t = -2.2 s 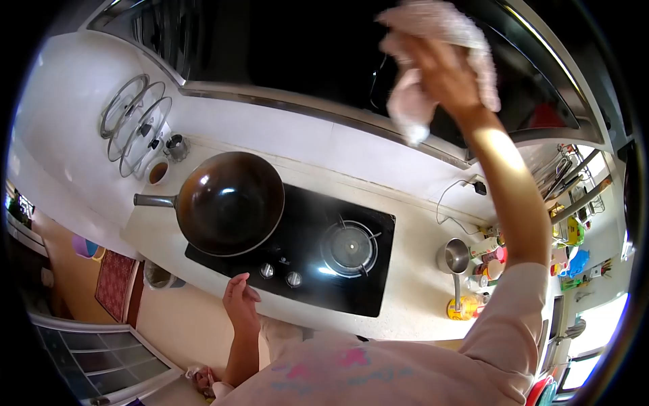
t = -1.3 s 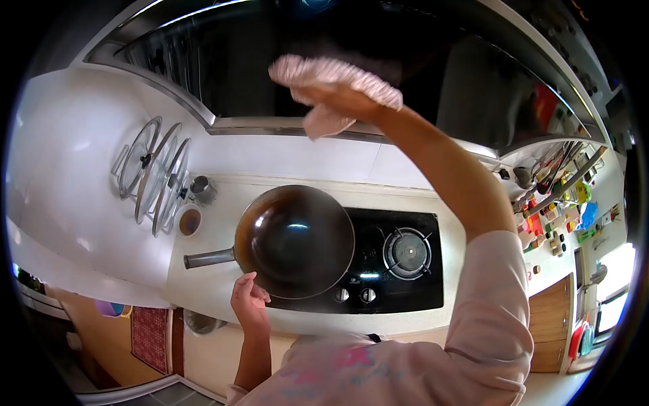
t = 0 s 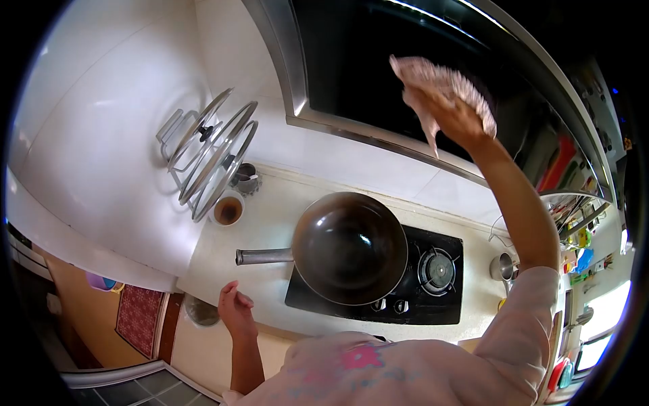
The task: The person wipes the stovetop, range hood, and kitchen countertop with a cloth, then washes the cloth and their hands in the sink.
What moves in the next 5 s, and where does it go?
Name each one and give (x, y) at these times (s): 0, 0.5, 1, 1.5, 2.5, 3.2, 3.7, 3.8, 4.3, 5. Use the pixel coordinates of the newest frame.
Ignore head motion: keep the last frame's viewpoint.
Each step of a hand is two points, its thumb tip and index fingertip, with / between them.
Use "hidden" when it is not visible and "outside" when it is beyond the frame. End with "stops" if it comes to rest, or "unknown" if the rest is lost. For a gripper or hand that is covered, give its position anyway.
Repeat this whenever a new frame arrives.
pink cloth: (444, 91) (335, 90) (403, 78) (498, 88) (562, 196) (504, 175) (417, 125) (382, 114) (309, 50) (101, 5)
left hand: (232, 289)/(236, 283) (236, 301)/(239, 294) (229, 299)/(231, 292) (286, 303)/(288, 298) (395, 317)/(398, 311) (361, 350)/(361, 343) (297, 318)/(301, 312) (275, 312)/(279, 307) (223, 293)/(227, 287) (215, 301)/(218, 296)
right hand: (415, 107)/(404, 86) (302, 111)/(295, 83) (369, 118)/(355, 55) (487, 78)/(502, 60) (541, 182)/(553, 181) (482, 167)/(487, 165) (408, 129)/(413, 117) (376, 124)/(375, 111) (311, 71)/(294, 47) unknown

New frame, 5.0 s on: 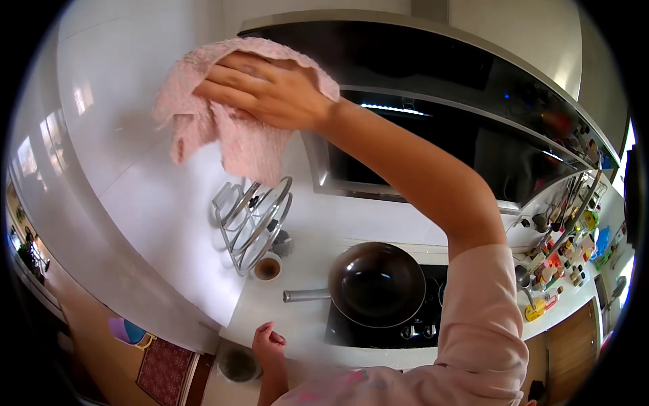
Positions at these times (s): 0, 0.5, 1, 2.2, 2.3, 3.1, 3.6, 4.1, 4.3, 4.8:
pink cloth: (238, 107) (292, 84) (404, 78) (533, 120) (556, 137) (599, 180) (578, 156) (465, 89) (357, 75) (239, 86)
left hand: (269, 327)/(270, 325) (239, 341)/(241, 337) (227, 338)/(230, 333) (301, 313)/(304, 310) (318, 310)/(320, 307) (397, 306)/(399, 303) (379, 324)/(381, 320) (314, 317)/(317, 314) (273, 317)/(276, 313) (229, 327)/(234, 328)
right hand: (236, 110)/(202, 88) (282, 98)/(257, 59) (377, 74)/(375, 47) (522, 106)/(541, 93) (543, 111)/(561, 103) (586, 167)/(591, 165) (563, 141)/(568, 137) (450, 90)/(458, 67) (351, 74)/(346, 50) (243, 82)/(219, 66)

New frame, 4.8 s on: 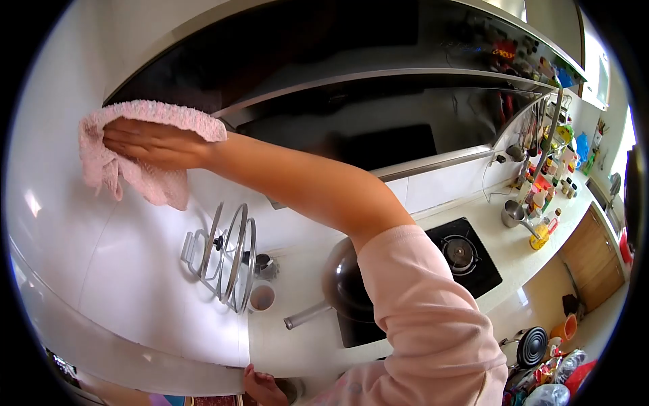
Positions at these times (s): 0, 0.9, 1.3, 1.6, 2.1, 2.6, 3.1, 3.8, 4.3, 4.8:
pink cloth: (142, 150) (489, 59) (557, 90) (561, 97) (563, 101) (564, 100) (552, 98) (550, 137) (453, 108) (262, 153)
left hand: (249, 371)/(254, 371) (294, 341)/(292, 335) (362, 295)/(365, 289) (446, 216)/(444, 208) (509, 107)/(525, 72) (514, 164)/(528, 136) (457, 139)/(449, 87) (390, 276)/(362, 255) (332, 309)/(312, 295) (311, 342)/(294, 330)
right hand: (144, 143)/(113, 140) (463, 45)/(468, 28) (534, 69)/(538, 60) (545, 85)/(547, 76) (547, 89)/(549, 81) (542, 89)/(543, 81) (528, 85)/(529, 76) (521, 107)/(526, 98) (437, 100)/(443, 85) (259, 152)/(241, 143)

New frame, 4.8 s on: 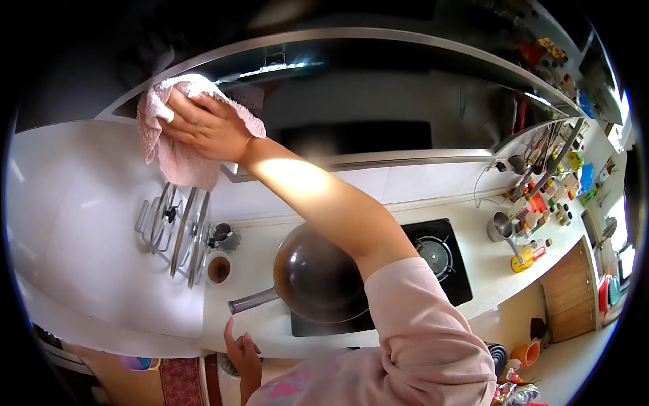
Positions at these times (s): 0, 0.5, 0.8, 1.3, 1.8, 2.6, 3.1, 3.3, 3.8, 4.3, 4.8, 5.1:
pink cloth: (193, 132) (477, 127) (464, 141) (384, 185) (415, 332) (294, 321) (269, 337) (271, 344) (375, 346) (376, 342) (483, 284) (485, 291)
left hand: (246, 335)/(232, 319) (258, 322)/(245, 304) (260, 328)/(252, 312) (263, 321)/(259, 306) (267, 312)/(267, 299) (232, 361)/(230, 352) (262, 336)/(261, 328) (277, 344)/(272, 335) (285, 336)/(288, 331) (334, 335)/(337, 332) (425, 345)/(425, 343) (443, 338)/(443, 336)
right hand: (190, 131)/(167, 121) (436, 107)/(443, 88) (433, 112)/(439, 97) (364, 177)/(360, 168) (403, 324)/(407, 309) (287, 322)/(281, 311) (277, 344)/(263, 332) (282, 356)/(267, 346) (371, 350)/(361, 342) (382, 348)/(372, 337) (477, 288)/(485, 276) (483, 296)/(488, 283)

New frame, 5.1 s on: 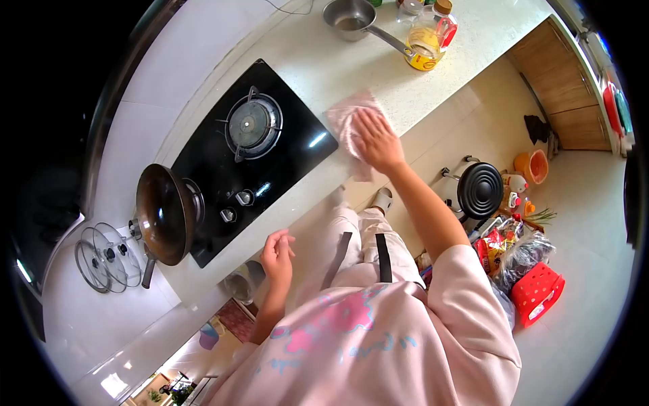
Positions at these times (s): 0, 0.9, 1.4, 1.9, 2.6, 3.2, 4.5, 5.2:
pink cloth: (357, 127) (374, 79) (460, 69) (480, 35) (503, 11) (530, 6) (551, 5) (583, 53)
left hand: (284, 238)/(287, 232) (384, 94)/(375, 78) (459, 90)/(455, 71) (481, 46)/(473, 32) (508, 22)/(501, 9) (533, 14)/(529, 4) (554, 13)/(551, 5) (584, 57)/(585, 55)
right hand: (356, 136)/(358, 112) (383, 103)/(373, 83) (467, 89)/(458, 75) (489, 45)/(482, 30) (514, 24)/(508, 15) (535, 14)/(532, 8) (555, 14)/(554, 8) (585, 57)/(585, 55)

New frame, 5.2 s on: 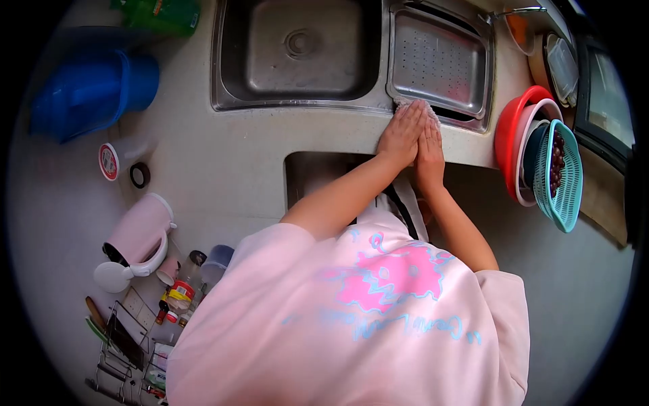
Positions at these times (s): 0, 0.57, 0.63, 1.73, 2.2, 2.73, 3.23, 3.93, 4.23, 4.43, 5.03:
pink cloth: (417, 114) (347, 114) (362, 119) (371, 131) (458, 137) (422, 129) (275, 119) (253, 112) (248, 84) (293, 51) outside
left hand: (419, 134)/(424, 109) (342, 138)/(332, 110) (359, 141)/(349, 113) (362, 139)/(347, 119) (467, 160)/(470, 136) (434, 143)/(435, 119) (266, 107)/(246, 91) (258, 91)/(260, 91) (289, 65)/(295, 57) (285, 41)/(307, 27) outside
right hand: (419, 143)/(423, 122) (348, 149)/(345, 122) (365, 150)/(363, 125) (370, 144)/(366, 117) (464, 162)/(471, 142) (435, 149)/(440, 126) (288, 118)/(282, 95) (278, 103)/(278, 98) (244, 91)/(227, 77) (326, 27)/(313, 13) outside/(408, 0)

